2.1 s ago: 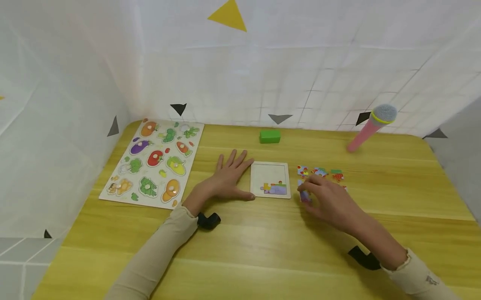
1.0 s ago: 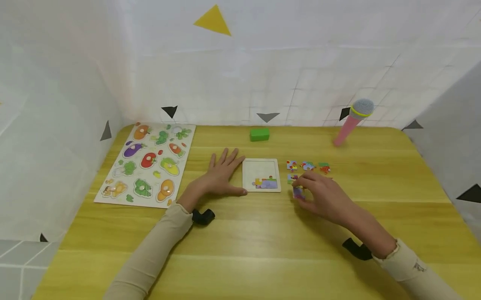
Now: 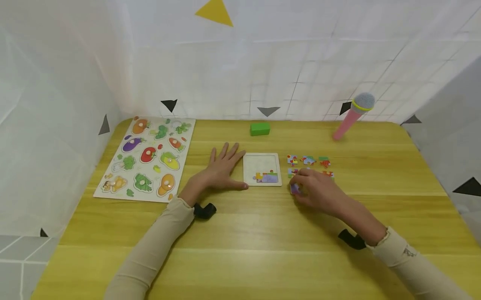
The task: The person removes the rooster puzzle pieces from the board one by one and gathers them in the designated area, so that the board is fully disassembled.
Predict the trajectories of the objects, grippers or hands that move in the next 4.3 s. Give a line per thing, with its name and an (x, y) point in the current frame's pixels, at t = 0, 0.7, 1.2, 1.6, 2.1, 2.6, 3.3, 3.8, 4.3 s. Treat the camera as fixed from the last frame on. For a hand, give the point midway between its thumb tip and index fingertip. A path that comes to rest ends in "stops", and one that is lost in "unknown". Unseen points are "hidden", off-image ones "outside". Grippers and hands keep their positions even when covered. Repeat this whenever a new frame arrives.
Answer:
right hand: (298, 192) (296, 190) (290, 185) (275, 182) (263, 180) stops

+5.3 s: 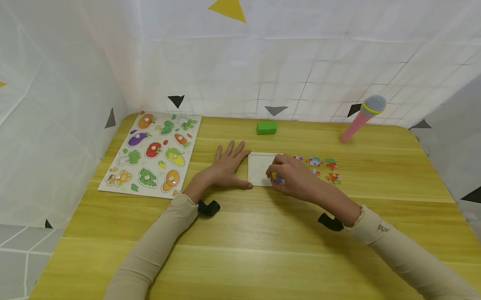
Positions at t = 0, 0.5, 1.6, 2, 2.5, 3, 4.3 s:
yellow and purple puzzle piece: (277, 178) (284, 178) (307, 179) (318, 182) (319, 186) (319, 191) hidden
right hand: (275, 181) (283, 181) (306, 185) (315, 185) (318, 189) (319, 194) (284, 179)

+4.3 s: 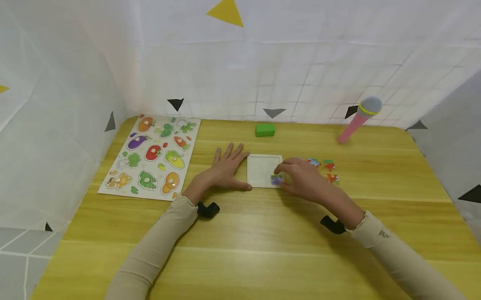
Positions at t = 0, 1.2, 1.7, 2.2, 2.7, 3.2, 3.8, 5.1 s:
green and purple puzzle piece: (276, 179) (277, 179) (282, 177) (295, 179) (307, 181) (320, 184) (334, 188) (335, 193)
right hand: (283, 180) (277, 181) (281, 179) (295, 182) (304, 186) (318, 188) (333, 191) (335, 196)

